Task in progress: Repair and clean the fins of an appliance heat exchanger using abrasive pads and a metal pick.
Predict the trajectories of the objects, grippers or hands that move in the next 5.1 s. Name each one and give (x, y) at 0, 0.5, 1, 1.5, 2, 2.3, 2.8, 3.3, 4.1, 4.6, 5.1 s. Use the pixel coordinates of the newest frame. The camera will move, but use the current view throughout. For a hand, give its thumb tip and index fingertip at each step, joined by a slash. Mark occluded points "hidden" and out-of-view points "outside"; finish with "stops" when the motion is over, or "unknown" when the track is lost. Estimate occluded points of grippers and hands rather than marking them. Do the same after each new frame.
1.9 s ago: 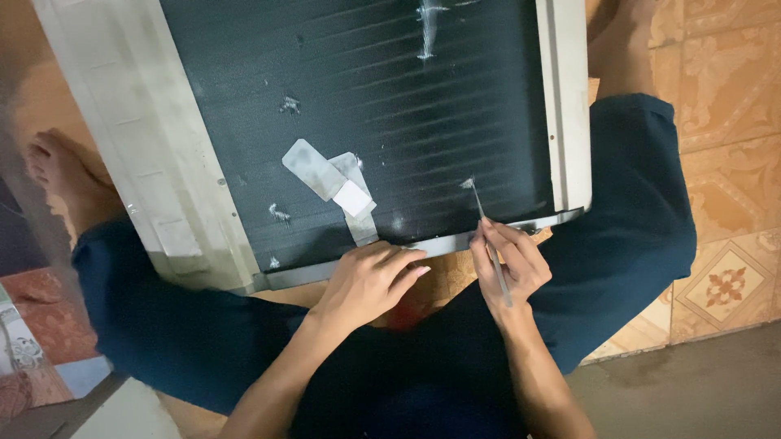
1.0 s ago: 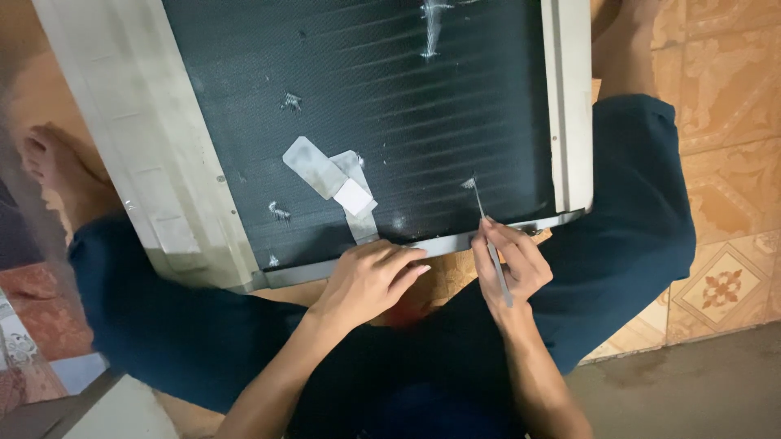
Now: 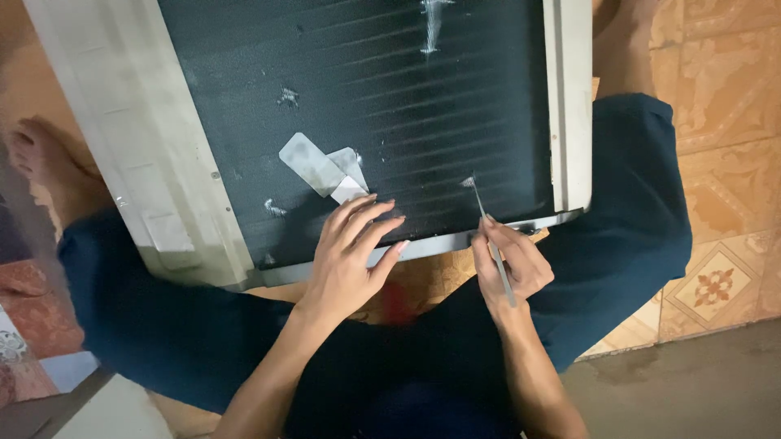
left hand: (404, 242)/(403, 221) (400, 238)/(397, 213) (400, 239)/(397, 213) (399, 239)/(398, 213) (401, 238)/(398, 211) (399, 238)/(398, 204) stops

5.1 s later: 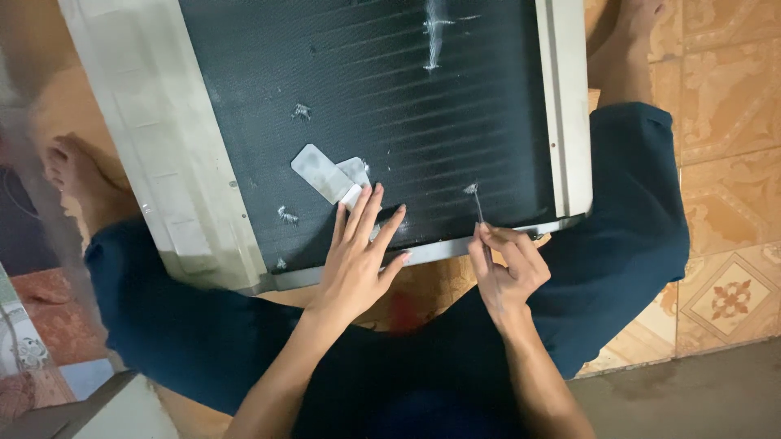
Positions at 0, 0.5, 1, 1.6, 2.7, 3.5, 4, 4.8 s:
right hand: (480, 225)/(479, 232) (486, 226)/(488, 222) (485, 225)/(487, 221) (488, 221)/(489, 217) (488, 226)/(487, 229) (490, 221)/(489, 219) (488, 227)/(487, 229) (490, 225)/(487, 228)

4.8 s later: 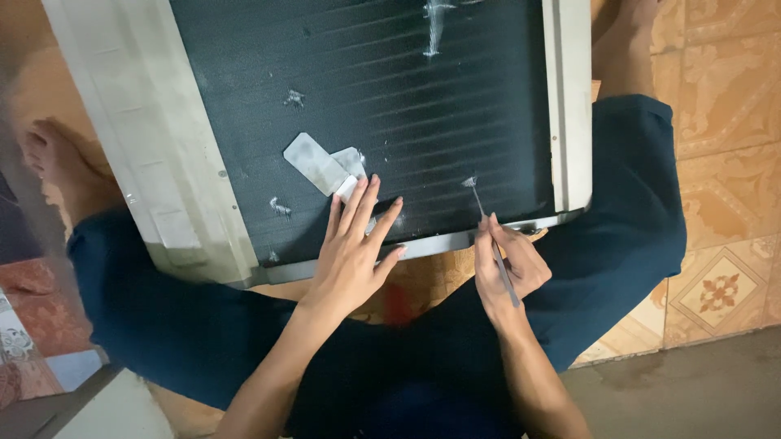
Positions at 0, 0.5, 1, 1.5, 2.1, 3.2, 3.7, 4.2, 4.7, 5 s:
right hand: (491, 219)/(488, 223) (492, 215)/(490, 212) (489, 215)/(492, 210) (489, 215)/(496, 209) (489, 221)/(498, 218) (490, 216)/(489, 212) (487, 215)/(494, 209) (492, 217)/(501, 211) (486, 222)/(493, 220) (487, 221)/(494, 218)

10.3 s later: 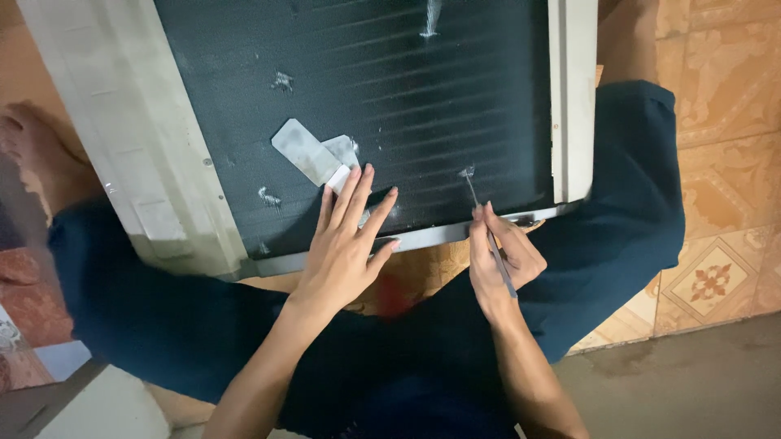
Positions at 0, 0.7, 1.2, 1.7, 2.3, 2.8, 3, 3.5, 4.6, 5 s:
right hand: (480, 211)/(483, 209) (482, 207)/(490, 200) (483, 214)/(491, 207) (483, 217)/(491, 212) (480, 207)/(485, 200) (481, 212)/(487, 209) (481, 213)/(487, 210) (482, 213)/(488, 210) (484, 202)/(492, 194) (484, 214)/(493, 210)

